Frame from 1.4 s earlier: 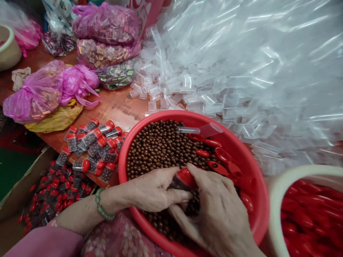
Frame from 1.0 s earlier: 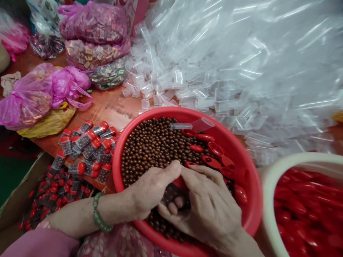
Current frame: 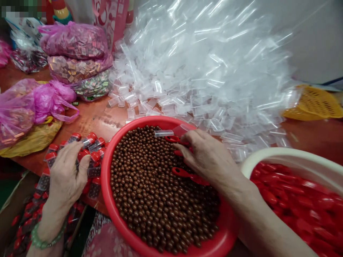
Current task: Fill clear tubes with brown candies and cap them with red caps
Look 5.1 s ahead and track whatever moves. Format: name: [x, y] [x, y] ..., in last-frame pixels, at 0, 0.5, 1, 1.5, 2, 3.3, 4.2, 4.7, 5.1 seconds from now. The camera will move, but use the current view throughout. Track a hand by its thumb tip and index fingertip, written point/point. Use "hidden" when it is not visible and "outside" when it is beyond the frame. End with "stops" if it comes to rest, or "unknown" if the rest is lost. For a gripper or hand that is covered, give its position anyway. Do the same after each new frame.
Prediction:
clear plastic tube: [164, 133] [155, 140] [155, 151] [155, 167] [154, 182] [147, 179] [143, 182] [143, 178] [150, 177]
red plastic cap: hidden hidden hidden hidden hidden hidden hidden [192, 184] [167, 166]
left hand: [88, 157]/[87, 145] [139, 170]/[135, 150] [139, 172]/[142, 150] [156, 178]/[149, 150] [161, 186]/[162, 181] [154, 189]/[156, 185] [151, 192]/[149, 191] [155, 189]/[154, 183] [173, 187]/[157, 180]
right hand: [174, 144]/[175, 145] [159, 144]/[157, 143] [156, 165]/[143, 163] [150, 174]/[146, 165] [175, 173]/[167, 166] [153, 186]/[162, 187] [148, 189]/[158, 196] [171, 161]/[166, 156] [173, 148]/[167, 148]

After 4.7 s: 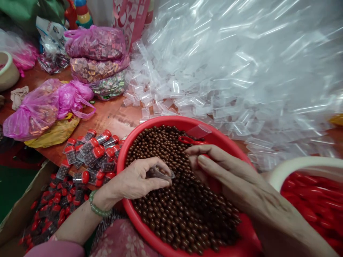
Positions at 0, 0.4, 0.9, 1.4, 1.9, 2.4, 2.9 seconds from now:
clear plastic tube: [160, 173] [168, 172] [152, 164] [159, 165] [166, 172] [164, 176] [167, 177]
red plastic cap: [214, 183] [187, 163] [179, 168] [185, 172] [192, 180] [174, 169] [171, 167]
left hand: [172, 185]/[171, 180] [192, 184]/[175, 176] [175, 171]/[163, 165] [191, 172]/[173, 167] [201, 189]/[181, 178] [204, 196]/[184, 190] [200, 191]/[177, 190]
right hand: [191, 158]/[184, 154] [194, 146]/[187, 146] [182, 174]/[176, 161] [186, 176]/[179, 166] [189, 185]/[188, 179] [175, 172]/[176, 167] [158, 191]/[169, 163]

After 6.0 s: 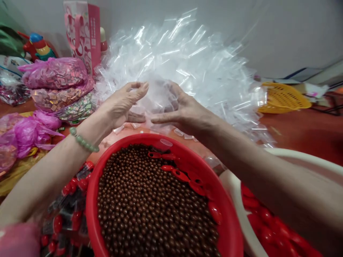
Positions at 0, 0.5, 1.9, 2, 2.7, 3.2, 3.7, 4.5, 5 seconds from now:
bunch of clear plastic tubes: [154, 100] [146, 166] stops
clear plastic tube: hidden hidden [171, 227] [188, 217] [161, 232] [156, 226] [151, 225] [136, 209] [140, 209]
red plastic cap: hidden hidden hidden hidden hidden hidden hidden [171, 221] [154, 225]
right hand: [149, 123]/[150, 86] [147, 186]/[135, 141] [193, 239]/[173, 229] [202, 228]/[189, 230] [158, 243]/[151, 230] [181, 198]/[175, 190] unknown

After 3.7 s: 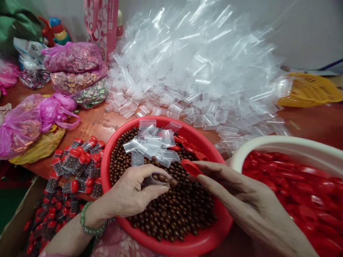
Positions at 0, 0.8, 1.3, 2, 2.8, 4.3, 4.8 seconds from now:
clear plastic tube: [158, 181] [144, 171] [147, 174] [151, 175] [155, 179] [149, 180] [155, 184]
red plastic cap: hidden [175, 178] [160, 184] [184, 170] [159, 171] [153, 172] [159, 177]
left hand: [168, 188]/[173, 182] [161, 180]/[156, 174] [150, 182]/[154, 177] [176, 192]/[172, 183] [168, 188]/[177, 181] [171, 189]/[162, 191] [172, 194]/[167, 200]

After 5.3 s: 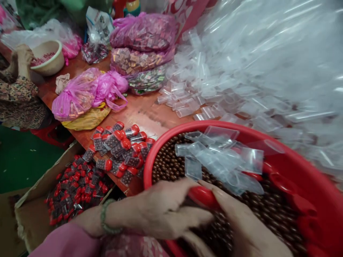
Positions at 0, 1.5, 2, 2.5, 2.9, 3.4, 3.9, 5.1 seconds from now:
clear plastic tube: hidden [217, 200] [238, 204] [240, 212] [238, 208] [234, 201] [242, 201] [245, 209]
left hand: [220, 221]/[217, 209] [228, 210]/[239, 206] [244, 196]/[230, 196] [201, 180]/[203, 164] [205, 190]/[205, 169] [231, 212]/[231, 175] [248, 211]/[246, 201] [276, 235]/[269, 220]
right hand: [187, 221]/[199, 188] [248, 198]/[238, 197] [223, 211]/[231, 182] [253, 221]/[237, 215] [215, 198]/[201, 187] [241, 218]/[230, 190] [262, 222]/[267, 215] [304, 224]/[294, 215]

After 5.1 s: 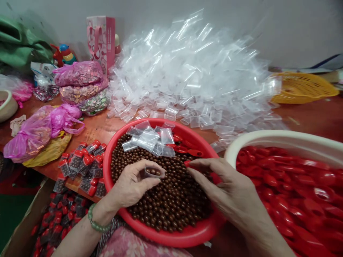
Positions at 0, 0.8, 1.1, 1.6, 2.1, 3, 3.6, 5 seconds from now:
clear plastic tube: [153, 173] [148, 174] [138, 163] [146, 171] [157, 177] [159, 184] [154, 182] hidden
red plastic cap: [188, 163] [163, 195] [157, 181] [159, 176] [179, 166] [159, 176] [158, 174] hidden
left hand: [165, 180]/[165, 173] [164, 180]/[156, 175] [154, 167]/[146, 163] [162, 177]/[155, 170] [167, 186]/[168, 179] [163, 193]/[156, 192] [169, 193]/[170, 188] [131, 176]/[134, 161]
right hand: [187, 168]/[185, 165] [162, 177]/[160, 177] [163, 195]/[158, 177] [163, 180]/[157, 174] [177, 170]/[178, 159] [166, 186]/[155, 176] [153, 189]/[150, 160] [157, 179]/[150, 180]

